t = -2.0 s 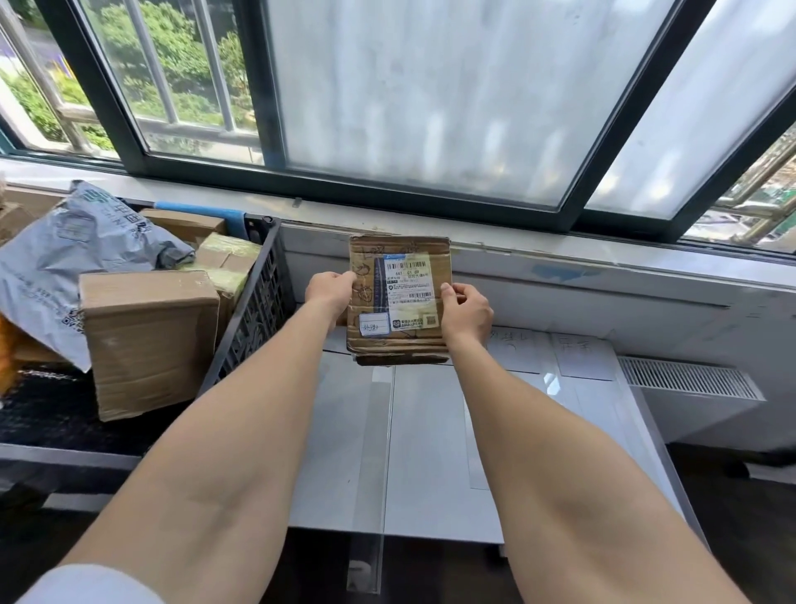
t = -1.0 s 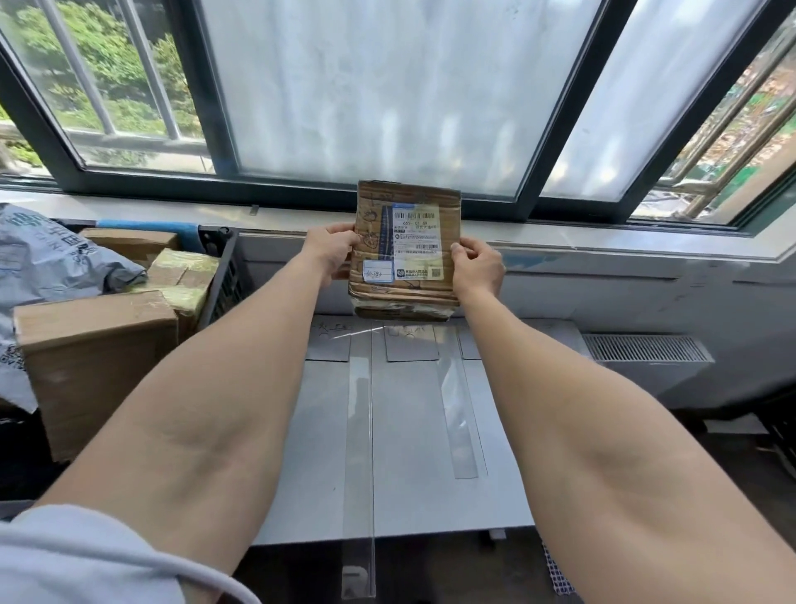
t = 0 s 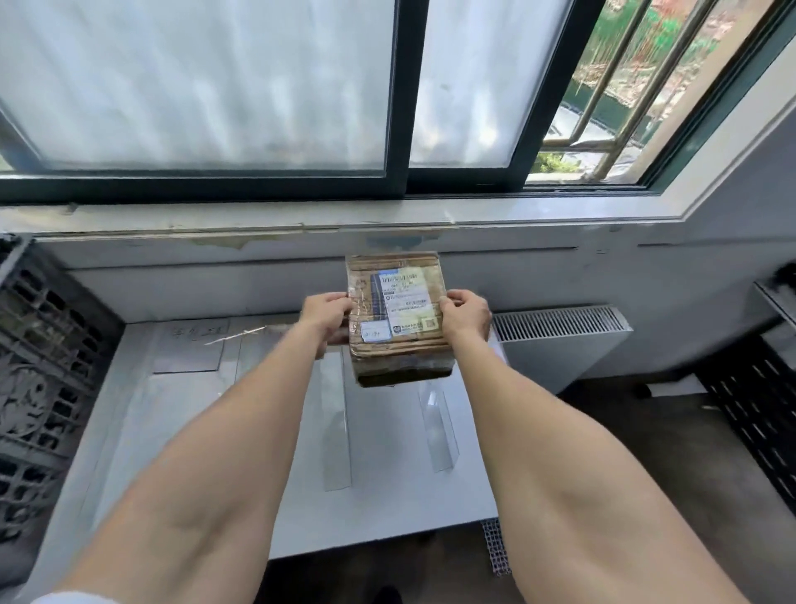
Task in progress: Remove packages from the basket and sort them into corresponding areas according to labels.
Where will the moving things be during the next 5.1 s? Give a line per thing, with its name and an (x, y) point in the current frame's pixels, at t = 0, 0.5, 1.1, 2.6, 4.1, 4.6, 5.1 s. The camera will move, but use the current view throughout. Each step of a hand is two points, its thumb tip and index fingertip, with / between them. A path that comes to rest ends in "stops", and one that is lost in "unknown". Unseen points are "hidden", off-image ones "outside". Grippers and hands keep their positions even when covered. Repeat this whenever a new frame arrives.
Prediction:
worn square cardboard box with labels: (398, 318) (390, 366) (395, 366) (377, 352) stops
left hand: (354, 308)/(359, 298) (351, 360)/(353, 353) (359, 368)/(356, 361) (358, 320)/(337, 310) outside outside outside
right hand: (444, 297)/(442, 293) (430, 352)/(430, 351) (432, 352)/(434, 355) (409, 327)/(422, 315) outside outside outside

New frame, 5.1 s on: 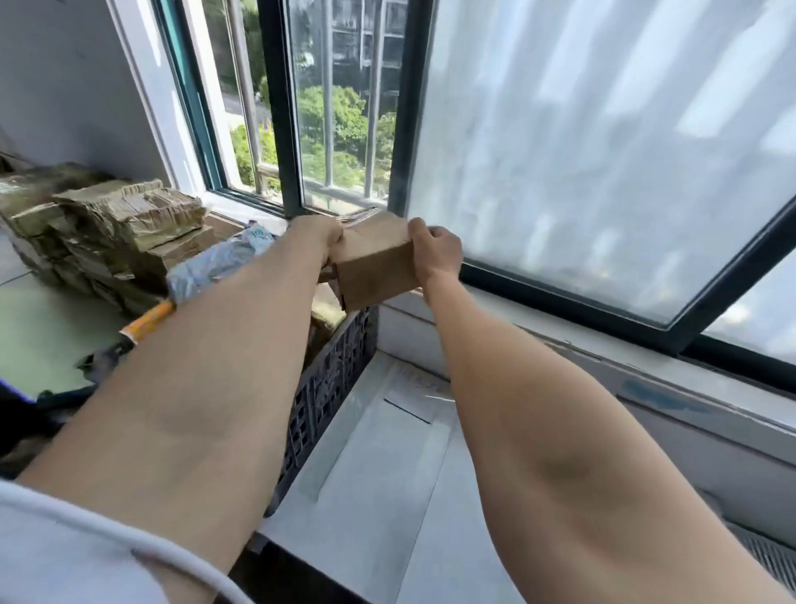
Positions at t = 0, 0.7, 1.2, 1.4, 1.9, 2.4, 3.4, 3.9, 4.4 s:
narrow brown cardboard box: (376, 258) (460, 354) (459, 368) (463, 370) (464, 353) (472, 375) (649, 477) (668, 489) (621, 491)
left hand: (338, 230)/(338, 234) (428, 321)/(441, 331) (441, 368)/(439, 354) (435, 382)/(438, 362) (458, 359)/(458, 352) (461, 368)/(459, 356) (651, 464)/(643, 453) (680, 476)/(671, 464) (666, 494)/(676, 490)
right hand: (413, 221)/(410, 246) (504, 331)/(491, 358) (499, 380)/(488, 384) (484, 374)/(492, 380) (453, 383)/(501, 345) (483, 380)/(499, 363) (694, 470)/(696, 470) (718, 481)/(720, 483) (664, 484)/(651, 504)

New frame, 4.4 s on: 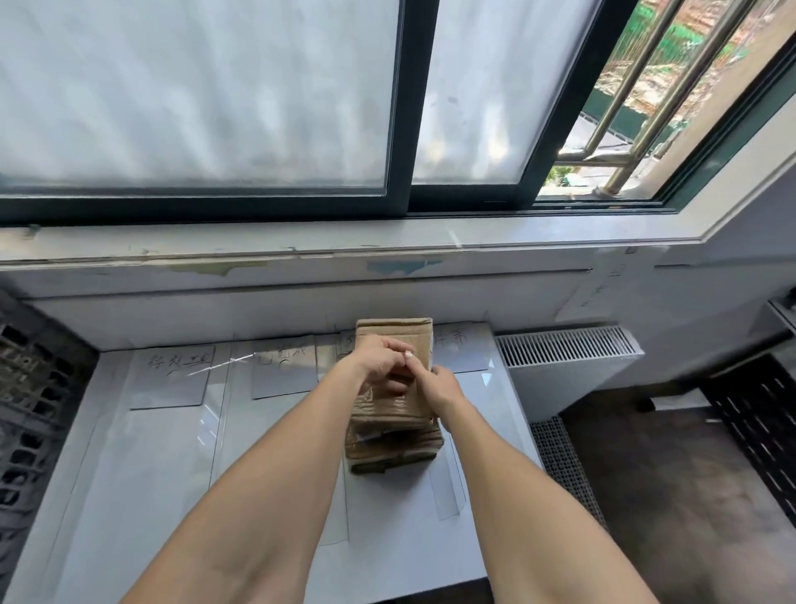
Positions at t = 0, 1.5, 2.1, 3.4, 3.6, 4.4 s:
narrow brown cardboard box: (393, 371) (390, 368) (401, 343) stops
left hand: (405, 364)/(416, 354) (369, 337)/(361, 362) (256, 284)/(225, 292) outside outside outside
right hand: (406, 354)/(412, 372) (413, 346)/(411, 361) (284, 289)/(311, 272) outside outside outside

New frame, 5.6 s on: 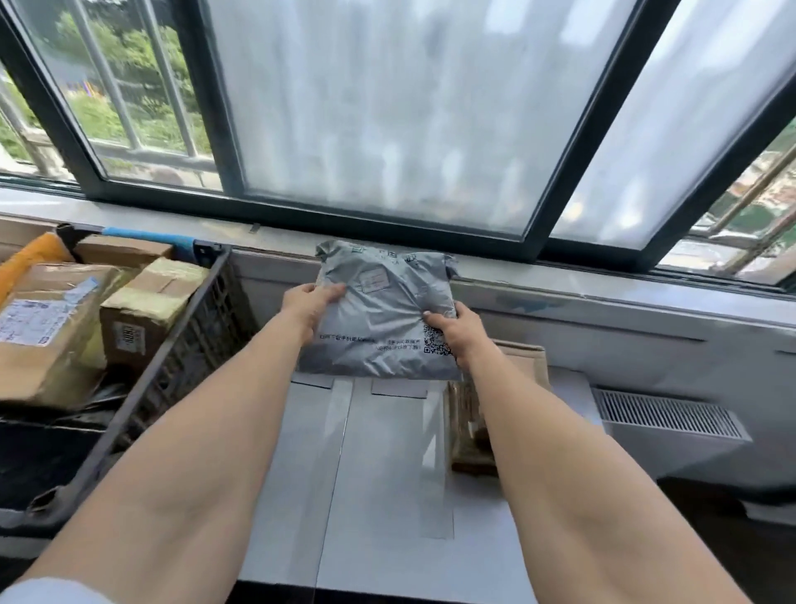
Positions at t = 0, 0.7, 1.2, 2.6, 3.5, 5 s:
grey plastic mailer bag: (381, 314) (475, 332) (572, 386) (529, 448) stops
left hand: (350, 287)/(331, 290) (474, 298)/(465, 306) (590, 348)/(578, 350) (584, 425)/(550, 404) (559, 423)/(548, 407) (563, 410)/(561, 410)
right hand: (420, 319)/(432, 309) (550, 338)/(557, 329) (670, 390)/(680, 387) (628, 443)/(620, 439) (615, 449)/(621, 439) (615, 451)/(617, 452)

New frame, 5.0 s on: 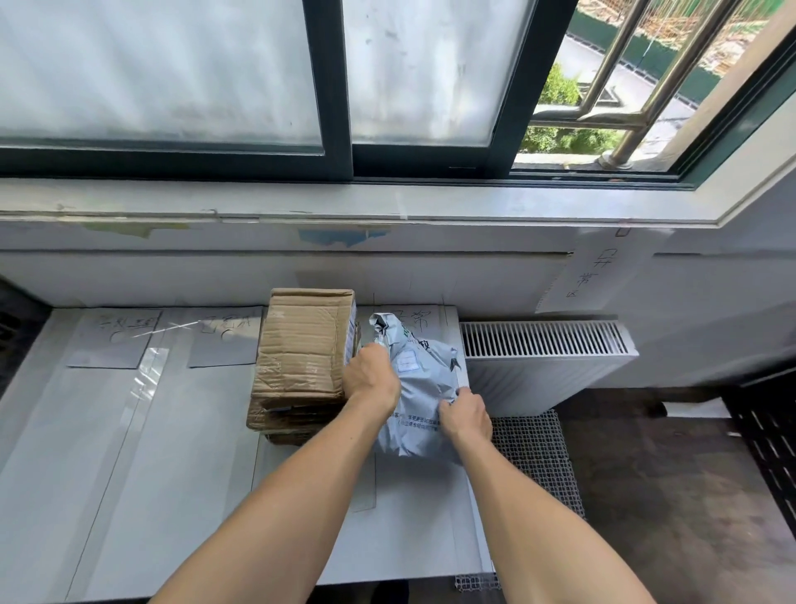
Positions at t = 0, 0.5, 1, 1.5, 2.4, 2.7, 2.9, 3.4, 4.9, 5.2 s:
grey plastic mailer bag: (417, 389) (403, 399) (414, 408) (417, 414) (341, 406) stops
left hand: (374, 363)/(375, 363) (377, 367)/(369, 354) (377, 353)/(363, 309) (405, 348)/(398, 335) (388, 327)/(377, 315) (278, 278)/(262, 262) (111, 274)/(88, 253) outside unknown
right hand: (448, 398)/(458, 397) (465, 414)/(471, 405) (455, 402)/(470, 391) (472, 416)/(469, 418) (432, 334)/(442, 332) (318, 272)/(333, 257) (176, 267)/(198, 248) outside outside outside

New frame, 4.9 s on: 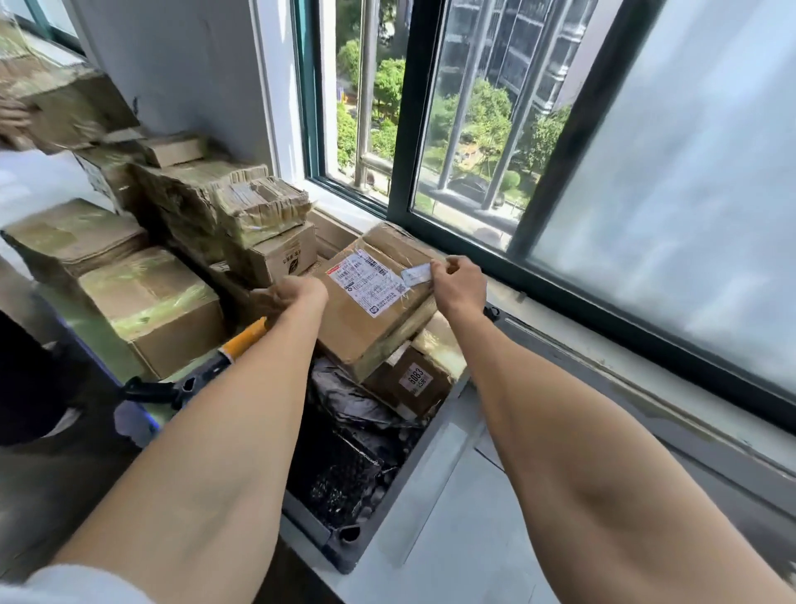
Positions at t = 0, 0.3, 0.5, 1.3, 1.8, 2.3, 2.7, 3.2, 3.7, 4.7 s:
flat taped cardboard box with white label: (371, 296) (446, 271) (524, 289) outside outside outside outside outside outside outside
right hand: (437, 258)/(445, 260) (525, 267)/(526, 278) (619, 304)/(609, 316) outside outside outside outside outside outside outside

